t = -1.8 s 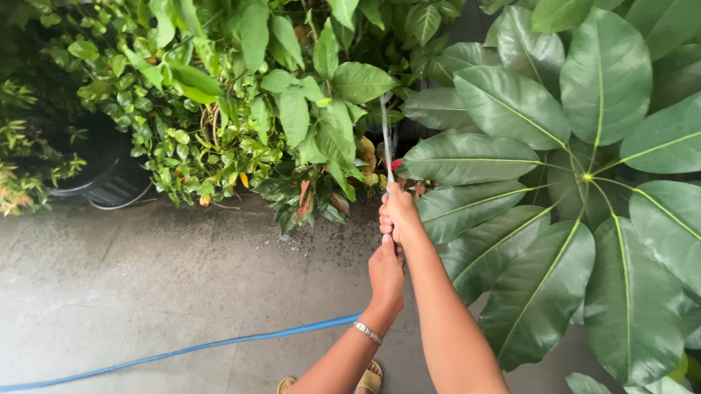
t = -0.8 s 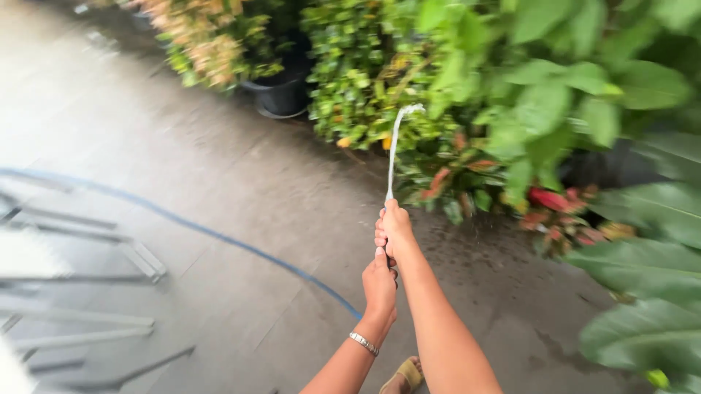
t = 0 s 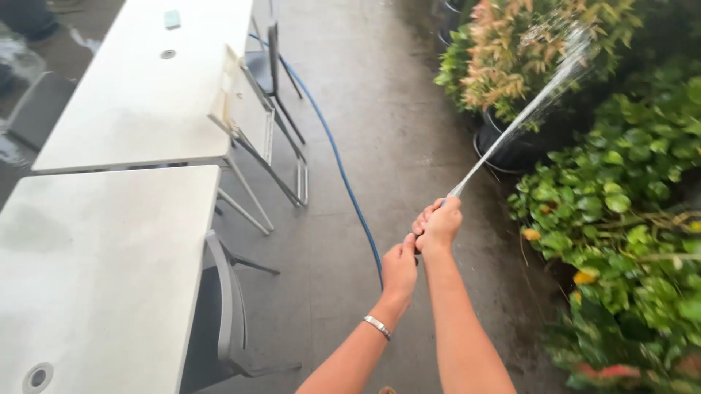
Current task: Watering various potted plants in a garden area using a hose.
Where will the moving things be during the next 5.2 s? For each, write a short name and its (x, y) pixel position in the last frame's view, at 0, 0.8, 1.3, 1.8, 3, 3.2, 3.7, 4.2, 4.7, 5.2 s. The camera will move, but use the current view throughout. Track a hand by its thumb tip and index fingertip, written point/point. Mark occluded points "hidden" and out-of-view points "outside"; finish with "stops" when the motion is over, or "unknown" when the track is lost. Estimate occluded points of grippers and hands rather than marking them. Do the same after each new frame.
blue garden hose: (425, 235) (411, 108) (444, 65) (462, 108) (516, 350) (527, 353) (510, 342) (513, 308) (527, 355) outside
left hand: (411, 238)/(420, 256) (399, 108)/(405, 125) (434, 67)/(437, 83) (455, 105)/(447, 113) (519, 337)/(504, 343) (529, 341)/(511, 344) (510, 332)/(499, 342) (516, 296)/(505, 305) (529, 342)/(517, 355) outside
right hand: (446, 199)/(434, 206) (430, 78)/(421, 83) (464, 42)/(455, 44) (486, 98)/(480, 98) (559, 364)/(545, 355) (571, 366)/(557, 361) (549, 347)/(536, 340) (551, 312)/(536, 307) (578, 376)/(559, 360) outside

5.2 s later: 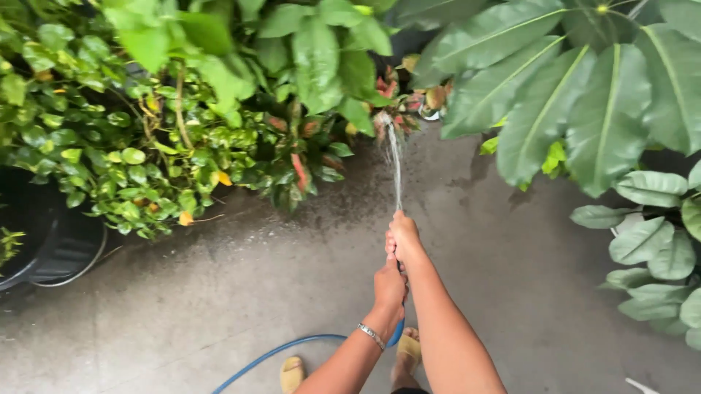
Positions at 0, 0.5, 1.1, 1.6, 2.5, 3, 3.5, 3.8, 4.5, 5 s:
blue garden hose: (399, 255) (438, 232) (428, 232) (425, 232) (404, 241) (406, 241) (441, 241) (434, 263) (410, 244) (399, 241)
left hand: (389, 257)/(404, 270) (432, 231)/(447, 248) (422, 229)/(437, 244) (419, 231)/(434, 246) (398, 238)/(414, 255) (399, 240)/(416, 256) (432, 242)/(445, 256) (425, 263)/(437, 280) (402, 246)/(408, 258) (392, 241)/(399, 251)
right hand: (399, 212)/(392, 227) (430, 198)/(432, 210) (424, 197)/(421, 209) (422, 198)/(421, 209) (394, 204)/(390, 218) (394, 204)/(391, 218) (446, 203)/(439, 215) (445, 226)/(437, 237) (418, 213)/(411, 222) (408, 215)/(402, 222)

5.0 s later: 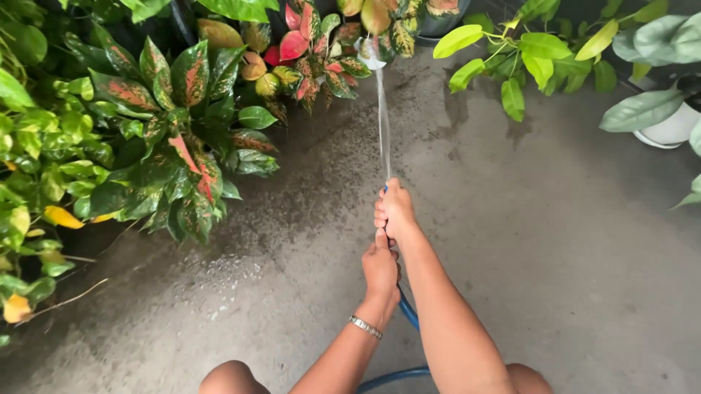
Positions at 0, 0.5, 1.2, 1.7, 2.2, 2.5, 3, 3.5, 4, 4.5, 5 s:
blue garden hose: (389, 230) (387, 231) (392, 233) (362, 228) (397, 228) (434, 231) (452, 232) (446, 227) (444, 228) (443, 229) (430, 230)
left hand: (378, 233)/(395, 247) (376, 234)/(391, 246) (382, 237)/(395, 249) (351, 234)/(370, 244) (386, 233)/(401, 247) (424, 236)/(438, 251) (442, 235)/(457, 251) (436, 233)/(452, 247) (434, 233)/(451, 248) (433, 234)/(449, 249) (423, 236)/(438, 250)
right hand: (390, 183)/(384, 197) (389, 185)/(381, 198) (395, 188)/(388, 201) (355, 181)/(350, 196) (405, 183)/(396, 196) (444, 187)/(434, 197) (462, 186)/(452, 197) (456, 181)/(445, 193) (453, 181)/(443, 195) (452, 182)/(443, 194) (435, 183)/(428, 198)

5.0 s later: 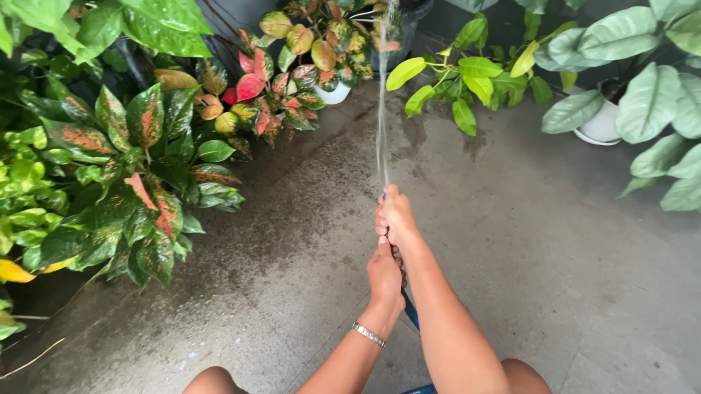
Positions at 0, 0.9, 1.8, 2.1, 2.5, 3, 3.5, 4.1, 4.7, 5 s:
blue garden hose: (388, 234) (307, 254) outside hidden hidden hidden hidden hidden hidden hidden
left hand: (381, 241)/(398, 252) (298, 262)/(318, 273) outside unknown
right hand: (387, 189)/(382, 204) (288, 215)/(291, 227) outside unknown

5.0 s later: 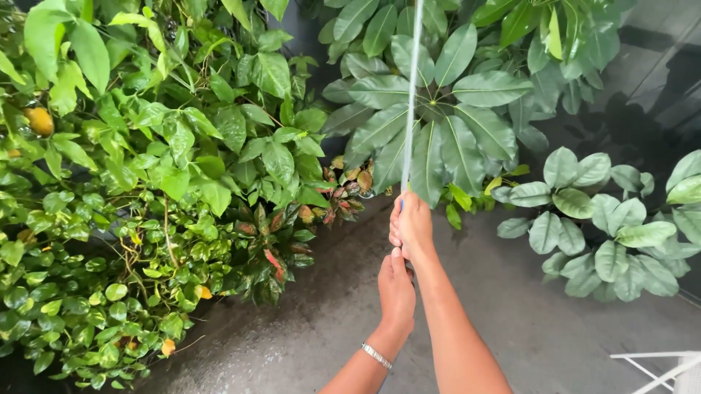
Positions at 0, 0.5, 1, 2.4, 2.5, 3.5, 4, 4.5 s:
blue garden hose: (401, 243) (381, 234) (389, 229) (511, 261) (514, 260) (573, 237) (576, 256) (588, 223)
left hand: (395, 251)/(403, 274) (377, 243)/(390, 263) (382, 235)/(388, 258) (502, 268)/(514, 289) (505, 266)/(518, 287) (573, 243)/(588, 255) (580, 250)/(594, 262) (587, 220)/(600, 228)
right hand: (405, 206)/(402, 213) (381, 199)/(381, 209) (388, 196)/(387, 204) (519, 223)/(517, 233) (523, 224)/(520, 231) (565, 216)/(567, 220) (563, 235)/(562, 241) (575, 207)/(575, 211)

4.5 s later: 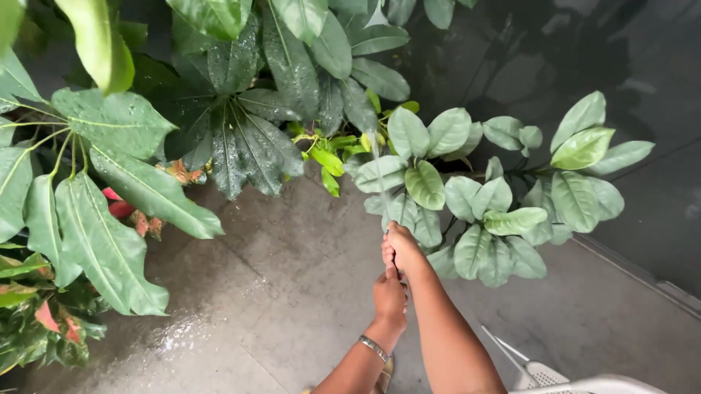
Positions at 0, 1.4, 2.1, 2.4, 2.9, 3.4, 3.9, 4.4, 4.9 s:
blue garden hose: (395, 264) (460, 280) (459, 271) (457, 270) (438, 274) (404, 321) (464, 374) (434, 391) (373, 364)
left hand: (388, 266)/(401, 280) (454, 282)/(466, 298) (453, 271)/(466, 287) (452, 269)/(464, 287) (432, 275)/(444, 290) (395, 324)/(405, 340) (452, 375)/outside (427, 387)/outside (365, 369)/(376, 393)
right hand: (393, 226)/(387, 238) (470, 244)/(461, 251) (465, 235)/(457, 243) (464, 236)/(455, 243) (448, 236)/(437, 245) (425, 284)/(410, 291) (493, 336)/(477, 343) (449, 348)/(444, 357) (378, 310)/(373, 327)

